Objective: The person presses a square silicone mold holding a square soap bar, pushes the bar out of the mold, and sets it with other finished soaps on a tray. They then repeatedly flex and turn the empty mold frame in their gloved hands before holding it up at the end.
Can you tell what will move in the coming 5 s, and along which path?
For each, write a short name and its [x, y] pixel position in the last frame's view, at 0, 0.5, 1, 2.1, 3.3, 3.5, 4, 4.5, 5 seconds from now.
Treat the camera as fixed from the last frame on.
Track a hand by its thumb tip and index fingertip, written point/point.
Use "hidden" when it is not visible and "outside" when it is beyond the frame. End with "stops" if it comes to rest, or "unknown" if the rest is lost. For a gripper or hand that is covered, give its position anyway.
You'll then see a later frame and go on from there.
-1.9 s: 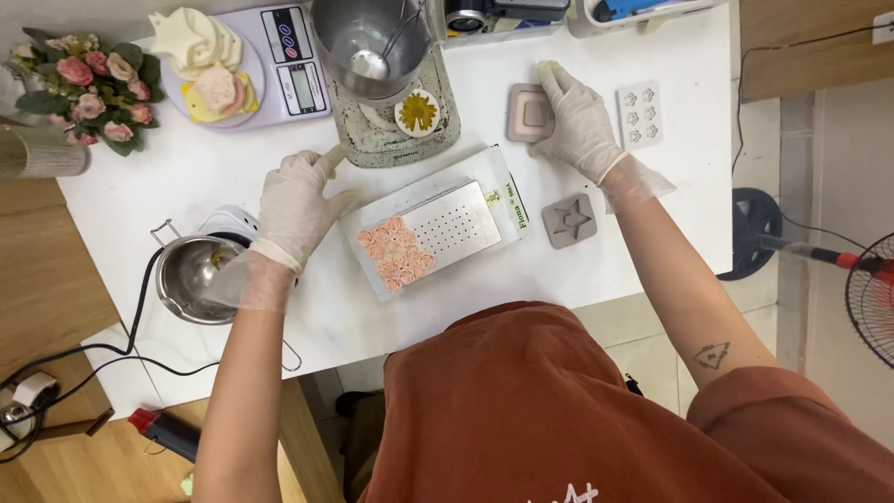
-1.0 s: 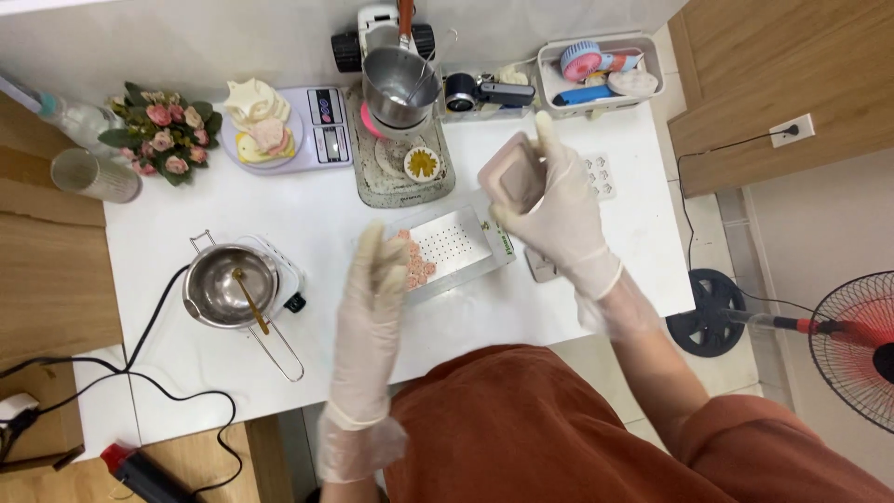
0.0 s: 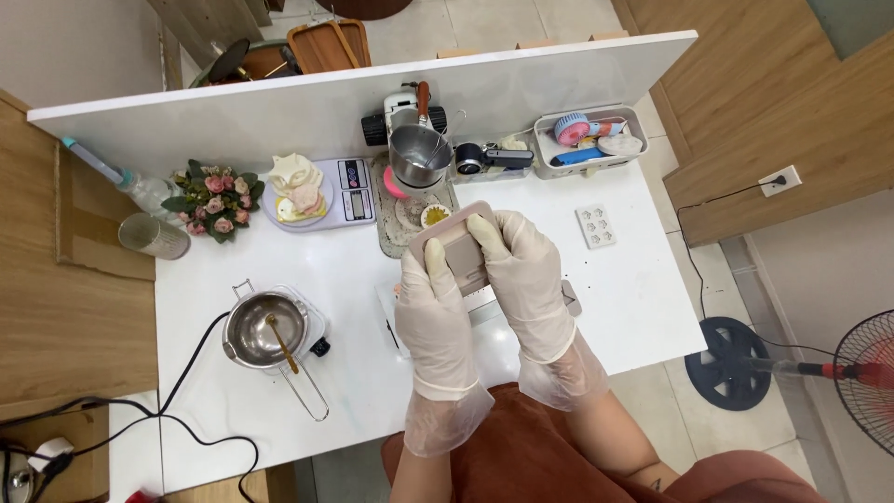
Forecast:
square mauve silicone mold: [457, 251] [494, 254] [517, 265] [556, 241] [532, 232] [493, 238] [451, 287] [463, 292] [460, 286]
pale pink square soap frame: [458, 254] [495, 255] [517, 265] [556, 241] [532, 232] [493, 238] [452, 288] [464, 293] [461, 287]
left hand: [438, 246]/[436, 233] [471, 243]/[468, 245] [497, 250]/[490, 255] [413, 204]/[400, 173] [393, 237]/[370, 212] [402, 253]/[401, 236] [422, 254]/[423, 251] [412, 267]/[433, 280] [401, 274]/[428, 272]
right hand: [476, 221]/[476, 227] [506, 226]/[502, 233] [532, 235]/[520, 253] [567, 218]/[560, 240] [551, 197]/[540, 219] [518, 202]/[503, 221] [475, 239]/[460, 257] [496, 241]/[471, 263] [497, 236]/[469, 257]

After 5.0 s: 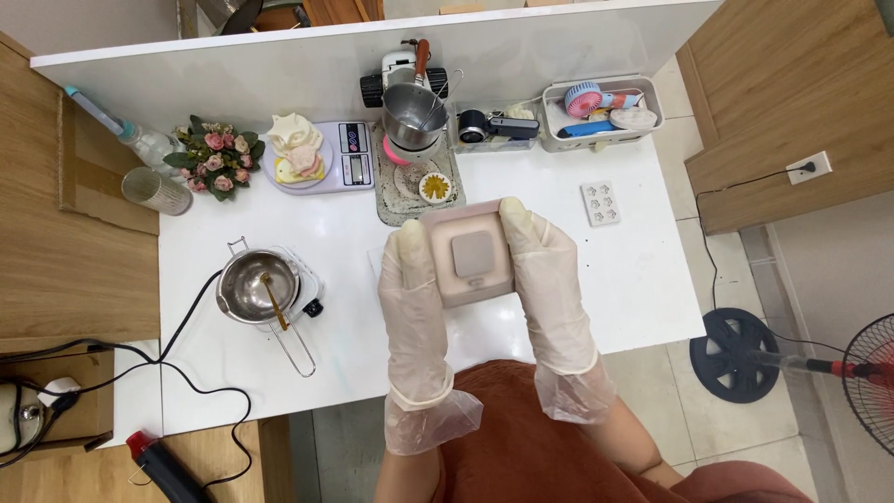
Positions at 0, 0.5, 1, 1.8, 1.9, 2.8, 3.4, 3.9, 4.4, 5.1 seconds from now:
square mauve silicone mold: [471, 253] [460, 237] [451, 246] [462, 210] [451, 220] [472, 241] [478, 258] [480, 257] [465, 247] [465, 248]
pale pink square soap frame: [472, 254] [460, 237] [451, 246] [461, 211] [448, 221] [473, 241] [478, 258] [480, 257] [465, 247] [465, 248]
left hand: [411, 236]/[439, 237] [399, 224]/[442, 204] [394, 226]/[426, 225] [409, 221]/[438, 209] [398, 214]/[428, 205] [429, 220]/[453, 215] [433, 218]/[450, 225] [437, 217]/[458, 221] [418, 216]/[441, 218] [409, 218]/[442, 212]
right hand: [513, 203]/[482, 224] [492, 202]/[481, 215] [483, 210]/[463, 237] [500, 201]/[477, 212] [483, 212]/[472, 220] [504, 209]/[482, 228] [506, 207]/[503, 232] [509, 201]/[496, 224] [499, 212]/[477, 234] [500, 214]/[475, 232]

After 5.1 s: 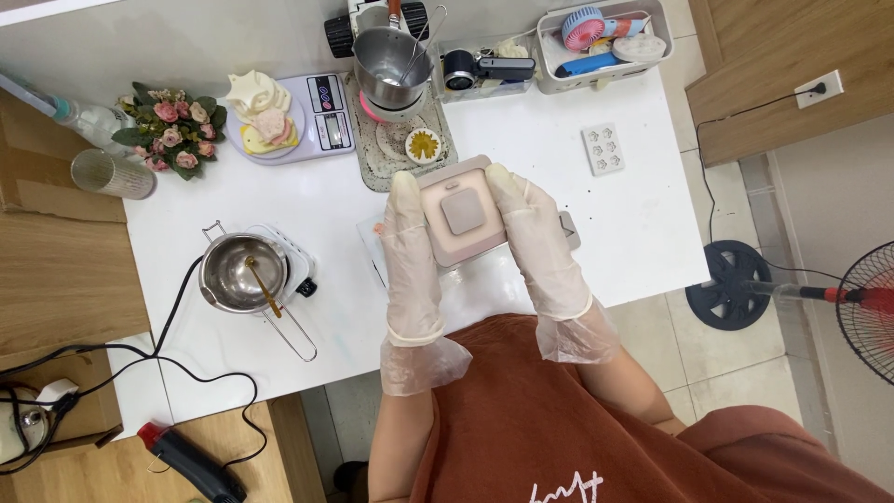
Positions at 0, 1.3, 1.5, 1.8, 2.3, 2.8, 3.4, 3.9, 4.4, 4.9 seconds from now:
square mauve silicone mold: [462, 211] [472, 204] [474, 204] [481, 210] [479, 217] [458, 229] [455, 221] [449, 233] [459, 239] [458, 226]
pale pink square soap frame: [462, 211] [475, 206] [477, 207] [484, 211] [481, 220] [459, 231] [454, 223] [447, 237] [457, 243] [455, 222]
left hand: [397, 184]/[434, 172] [414, 201]/[446, 189] [420, 207]/[452, 193] [436, 216]/[451, 192] [458, 237]/[449, 192] [428, 259]/[427, 207] [404, 189]/[424, 184] [386, 192]/[417, 188] [400, 194]/[435, 194] [408, 202]/[432, 187]
right hand: [499, 170]/[472, 191] [521, 167]/[489, 184] [528, 163]/[491, 177] [538, 167]/[500, 181] [519, 194]/[492, 184] [499, 207]/[477, 193] [494, 201]/[474, 183] [484, 209]/[464, 180] [477, 207]/[455, 197] [468, 189]/[443, 186]

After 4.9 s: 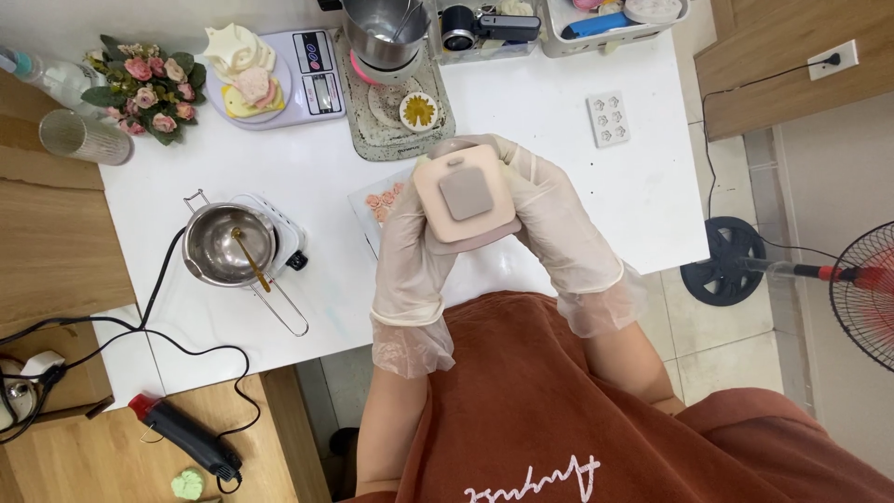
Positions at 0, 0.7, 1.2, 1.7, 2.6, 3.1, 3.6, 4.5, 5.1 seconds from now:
square mauve silicone mold: [467, 197] [468, 203] [477, 200] [477, 196] [463, 187] [472, 194] [468, 202] [479, 223] [470, 203]
pale pink square soap frame: [464, 193] [468, 204] [479, 204] [478, 199] [463, 190] [472, 197] [468, 205] [481, 226] [470, 201]
left hand: [413, 169]/[439, 154] [417, 187]/[437, 171] [430, 185]/[440, 162] [430, 178]/[438, 152] [441, 176]/[444, 149] [446, 177]/[449, 157] [441, 185]/[451, 167] [462, 198]/[476, 170] [446, 173]/[459, 157]
right hand: [481, 157]/[453, 152] [500, 164]/[474, 152] [511, 157]/[494, 118] [513, 148]/[492, 118] [485, 144]/[466, 129] [488, 149]/[478, 139] [482, 159]/[473, 145] [492, 175]/[483, 169] [479, 163]/[465, 152]

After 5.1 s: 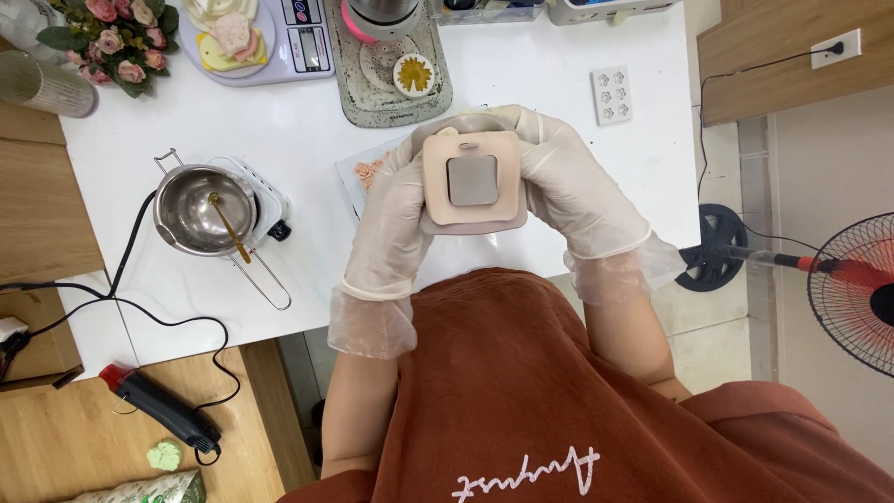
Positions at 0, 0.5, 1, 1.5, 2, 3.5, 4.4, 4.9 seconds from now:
square mauve silicone mold: [472, 180] [484, 160] [481, 169] [485, 172] [488, 169] [566, 125] [576, 111] [576, 111]
pale pink square soap frame: [472, 177] [479, 161] [476, 174] [479, 177] [483, 176] [426, 174] hidden hidden
left hand: [447, 146]/[462, 128] [446, 142]/[465, 126] [449, 146]/[460, 125] [450, 147]/[458, 130] [449, 142]/[460, 126] [356, 154]/[434, 131] [424, 148]/[479, 128] [453, 164]/[494, 137]
right hand: [486, 136]/[469, 123] [506, 136]/[476, 141] [489, 196]/[477, 160] [483, 203]/[469, 152] [488, 193]/[478, 149] [580, 125]/[569, 135] [466, 156]/[471, 86] [466, 156]/[462, 95]

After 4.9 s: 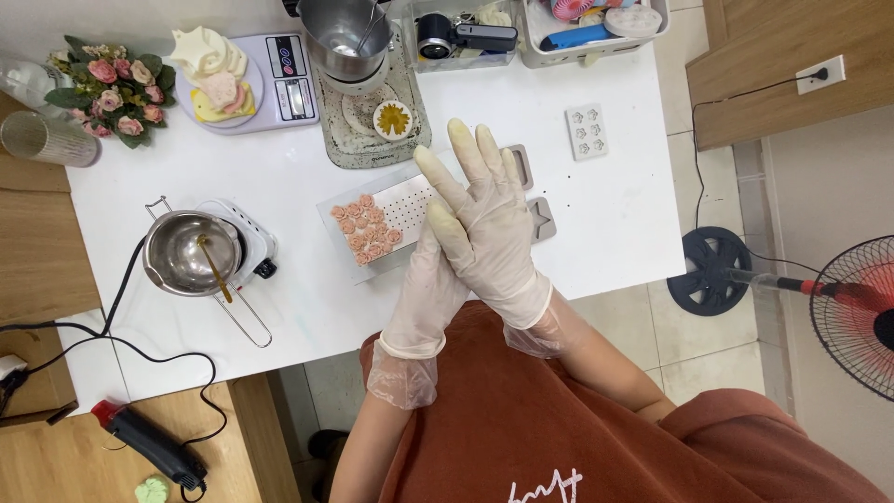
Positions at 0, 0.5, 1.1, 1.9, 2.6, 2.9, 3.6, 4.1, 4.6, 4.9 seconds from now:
pale pink square soap frame: hidden [466, 228] [455, 251] [456, 253] [416, 235] [422, 234] [442, 232] [437, 226] [446, 242] [450, 244]
left hand: [425, 211]/[466, 182] [396, 196]/[481, 186] [406, 219]/[462, 197] [410, 233]/[473, 216] [353, 205]/[427, 183] [359, 197]/[438, 191] [392, 198]/[446, 180] [388, 192]/[447, 163] [423, 216]/[461, 202] [428, 205]/[470, 201]
right hand: [435, 204]/[425, 151] [515, 188]/[495, 109] [451, 310]/[454, 165] [442, 302]/[462, 172] [424, 298]/[407, 243] [423, 280]/[415, 245] [435, 259]/[427, 248] [459, 239]/[461, 180] [445, 235]/[430, 196] [447, 231]/[438, 205]

